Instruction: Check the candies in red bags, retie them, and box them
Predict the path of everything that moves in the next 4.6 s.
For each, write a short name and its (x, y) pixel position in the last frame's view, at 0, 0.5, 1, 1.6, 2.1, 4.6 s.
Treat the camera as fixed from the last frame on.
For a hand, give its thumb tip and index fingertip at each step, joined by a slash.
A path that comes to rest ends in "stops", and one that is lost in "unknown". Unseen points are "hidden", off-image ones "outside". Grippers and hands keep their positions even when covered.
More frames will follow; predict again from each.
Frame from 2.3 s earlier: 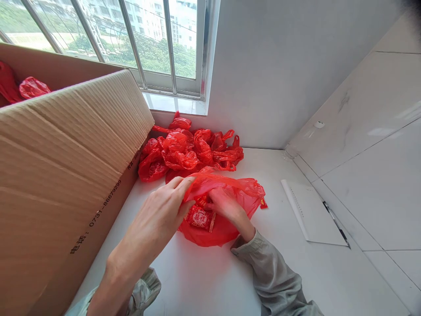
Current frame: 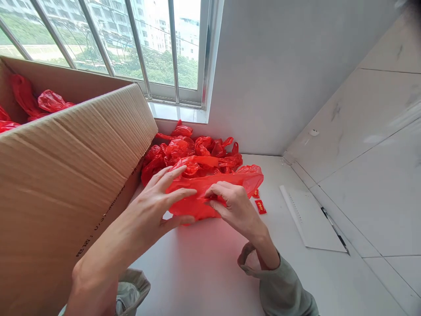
red plastic bag of candies: (209, 191) (205, 193) (200, 195) (203, 195) (202, 194) (205, 213)
left hand: (193, 210)/(200, 193) (181, 199)/(174, 204) (160, 189)/(155, 193) (150, 185)/(144, 186) (153, 190)/(142, 191) (199, 208)/(196, 211)
right hand: (209, 200)/(206, 203) (224, 205)/(222, 191) (246, 189)/(245, 197) (257, 184)/(258, 191) (267, 178)/(266, 183) (196, 212)/(202, 211)

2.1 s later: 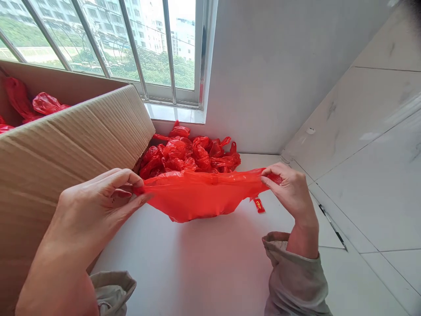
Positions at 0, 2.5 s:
red plastic bag of candies: (199, 194) (202, 213)
left hand: (150, 192)/(139, 193) (197, 208)/(193, 211)
right hand: (263, 177)/(263, 182) (193, 212)/(199, 211)

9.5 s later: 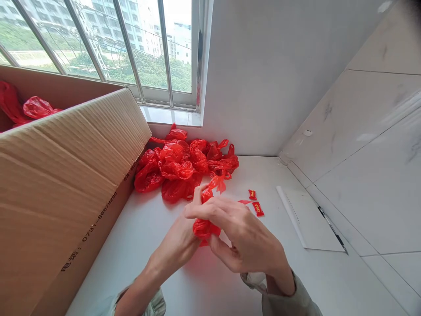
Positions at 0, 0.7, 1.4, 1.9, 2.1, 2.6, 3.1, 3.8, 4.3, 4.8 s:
red plastic bag of candies: (205, 221) (203, 227) (195, 227) (198, 220) (202, 222) (209, 212) (207, 216) (204, 216) stops
left hand: (214, 230)/(212, 227) (206, 193)/(205, 233) (204, 188)/(212, 186) (211, 210)/(208, 198) (215, 222)/(211, 208) (204, 201)/(210, 192) (196, 198)/(204, 196) (200, 194)/(200, 198) (194, 197)/(199, 204) (184, 223)/(163, 229)
right hand: (213, 234)/(184, 221) (214, 192)/(204, 188) (214, 186)/(211, 191) (218, 224)/(216, 227) (216, 189)/(209, 184) (204, 202)/(209, 208) (204, 206)/(218, 211) (206, 204)/(204, 202) (214, 198)/(217, 201) (225, 195)/(222, 196)

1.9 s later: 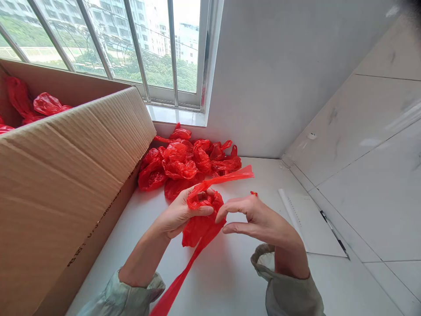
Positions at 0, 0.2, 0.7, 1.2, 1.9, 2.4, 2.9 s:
red plastic bag of candies: (203, 219) (206, 222) (213, 212) (211, 215) (208, 216) stops
left hand: (215, 210)/(213, 198) (219, 222)/(216, 208) (208, 201)/(214, 192) (200, 198)/(208, 196) (205, 194)/(204, 197) (199, 196)/(203, 203) (187, 222)/(167, 227)
right hand: (222, 224)/(220, 227) (221, 189)/(214, 184) (209, 202)/(213, 207) (208, 205)/(222, 212) (210, 204)/(208, 201) (218, 198)/(221, 202) (228, 196)/(225, 197)

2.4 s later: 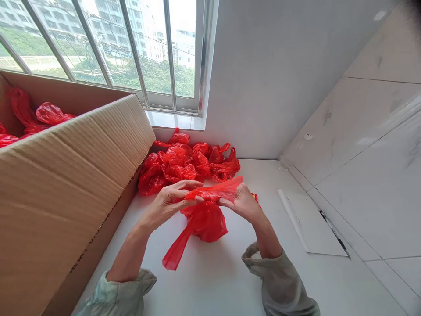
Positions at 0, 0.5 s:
left hand: (199, 199)/(203, 206) (188, 225)/(168, 230)
right hand: (218, 200)/(220, 204) (228, 198)/(225, 199)

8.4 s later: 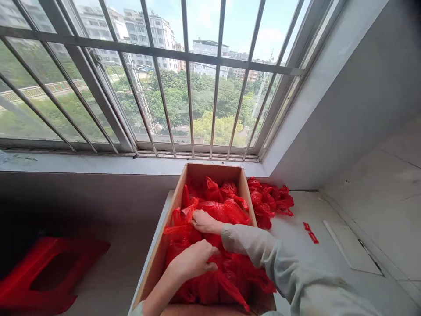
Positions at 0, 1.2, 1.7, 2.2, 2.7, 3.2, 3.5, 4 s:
small knotted red plastic bag: hidden (265, 198) (272, 202) (289, 234) (322, 261) (322, 256) (313, 249) (307, 259)
left hand: (218, 259)/(215, 253) (212, 226)/(220, 211) (215, 229)/(214, 222) (229, 238)/(235, 224) (317, 285)/(351, 287) (314, 246)/(309, 248) (310, 248)/(304, 246) (307, 258)/(302, 249)
right hand: (186, 223)/(187, 217) (270, 201)/(271, 198) (274, 203)/(275, 200) (296, 231)/(294, 232) (328, 254)/(317, 255) (324, 240)/(315, 240) (315, 253)/(308, 239) (306, 258)/(305, 259)

